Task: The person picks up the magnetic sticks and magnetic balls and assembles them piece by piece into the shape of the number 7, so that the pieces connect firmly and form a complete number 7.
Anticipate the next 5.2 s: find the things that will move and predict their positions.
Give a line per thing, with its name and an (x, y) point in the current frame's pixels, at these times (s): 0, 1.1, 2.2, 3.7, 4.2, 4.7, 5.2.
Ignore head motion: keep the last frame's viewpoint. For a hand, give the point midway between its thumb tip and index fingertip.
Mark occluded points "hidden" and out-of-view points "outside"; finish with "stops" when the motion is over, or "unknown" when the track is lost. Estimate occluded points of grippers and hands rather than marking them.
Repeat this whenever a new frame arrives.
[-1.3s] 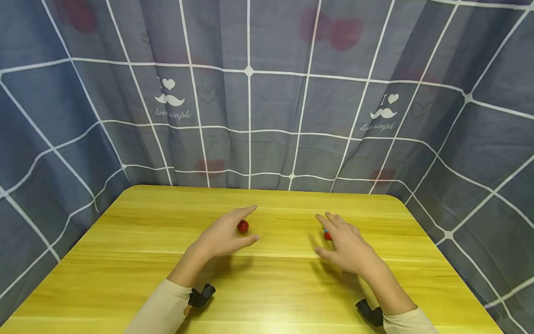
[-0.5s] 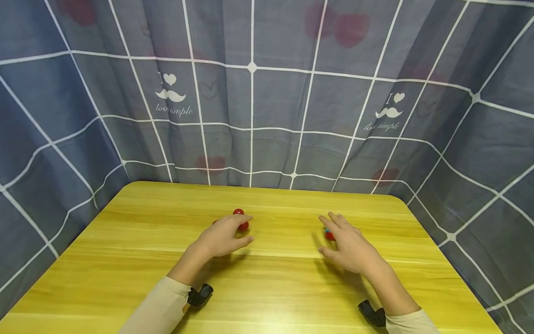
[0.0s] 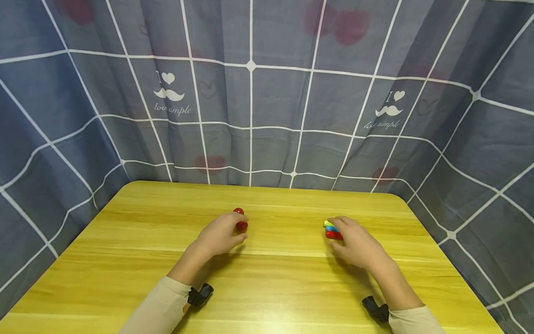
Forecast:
red magnetic ball: (242, 225) (243, 238) (247, 247) (251, 255) (251, 258) stops
red magnetic stick: (334, 236) (334, 240) (328, 251) (291, 262) (276, 262) (272, 259) (265, 260)
left hand: (245, 231) (244, 242) (246, 251) (249, 260) (249, 262) (248, 263) (246, 265)
right hand: (328, 233) (333, 246) (326, 256) (290, 265) (276, 266) (269, 263) (264, 264)

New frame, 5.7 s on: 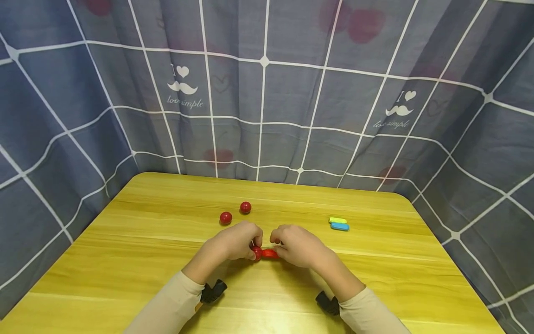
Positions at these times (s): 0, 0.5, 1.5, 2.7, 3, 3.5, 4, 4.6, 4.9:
red magnetic ball: (245, 208) (245, 208) (245, 208) (265, 221) (278, 226) (291, 242) (292, 253) stops
right hand: (271, 249) (269, 234) (247, 206) (264, 224) (277, 231) (289, 246) (291, 257) (290, 262) (288, 261)

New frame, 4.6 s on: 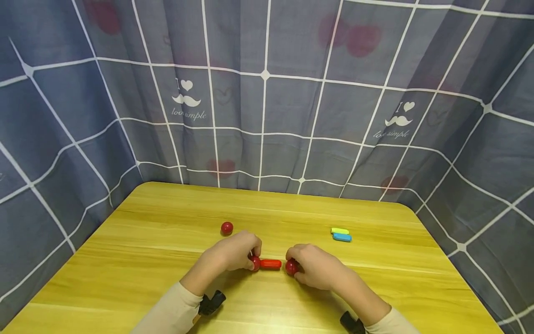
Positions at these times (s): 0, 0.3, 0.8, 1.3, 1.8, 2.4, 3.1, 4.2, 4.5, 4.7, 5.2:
blue magnetic stick: (342, 238) (342, 238) (342, 238) (342, 238) (342, 238) (339, 239) (341, 248) (326, 265) (318, 269) (313, 272) (304, 282)
right hand: (290, 271) (289, 271) (288, 265) (312, 244) (332, 237) (337, 243) (339, 251) (325, 270) (316, 273) (311, 276) (299, 282)

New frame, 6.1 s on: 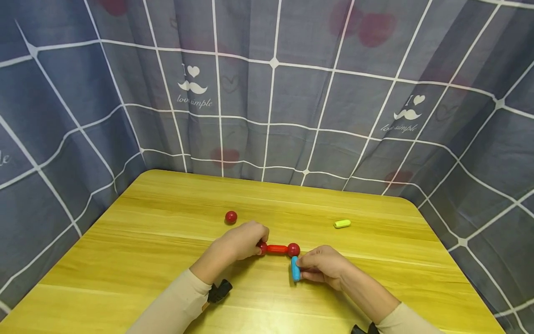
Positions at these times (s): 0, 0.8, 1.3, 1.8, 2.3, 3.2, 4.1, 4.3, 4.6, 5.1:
yellow-green magnetic stick: (342, 224) (342, 224) (342, 224) (342, 224) (343, 226) (344, 230) (344, 238) (343, 239) (341, 241) (335, 249)
right hand: (295, 268) (293, 268) (298, 270) (314, 245) (335, 225) (342, 233) (343, 242) (342, 242) (340, 245) (335, 252)

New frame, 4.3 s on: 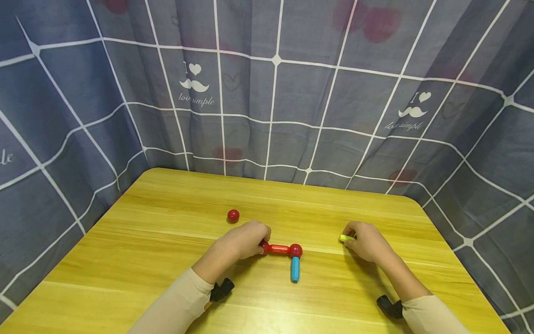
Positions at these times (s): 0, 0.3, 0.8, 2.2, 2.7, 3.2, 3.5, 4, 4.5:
yellow-green magnetic stick: (345, 238) (344, 240) (338, 248) (316, 291) (308, 299) (300, 299) stops
right hand: (345, 242) (343, 244) (337, 252) (312, 292) (307, 302) (298, 303) (295, 299) stops

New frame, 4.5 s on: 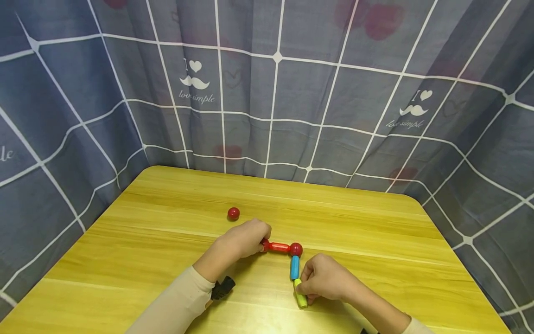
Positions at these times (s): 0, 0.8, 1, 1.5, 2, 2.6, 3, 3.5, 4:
yellow-green magnetic stick: (300, 293) (299, 297) (297, 298) (286, 298) (278, 299) (281, 296) (281, 296) (281, 296) (284, 292)
left hand: (261, 251) (261, 251) (261, 251) (261, 251) (261, 250) (261, 251) (262, 251) (281, 267) (280, 302)
right hand: (299, 295) (295, 299) (292, 300) (282, 302) (273, 305) (283, 280) (289, 272) (290, 277) (290, 280)

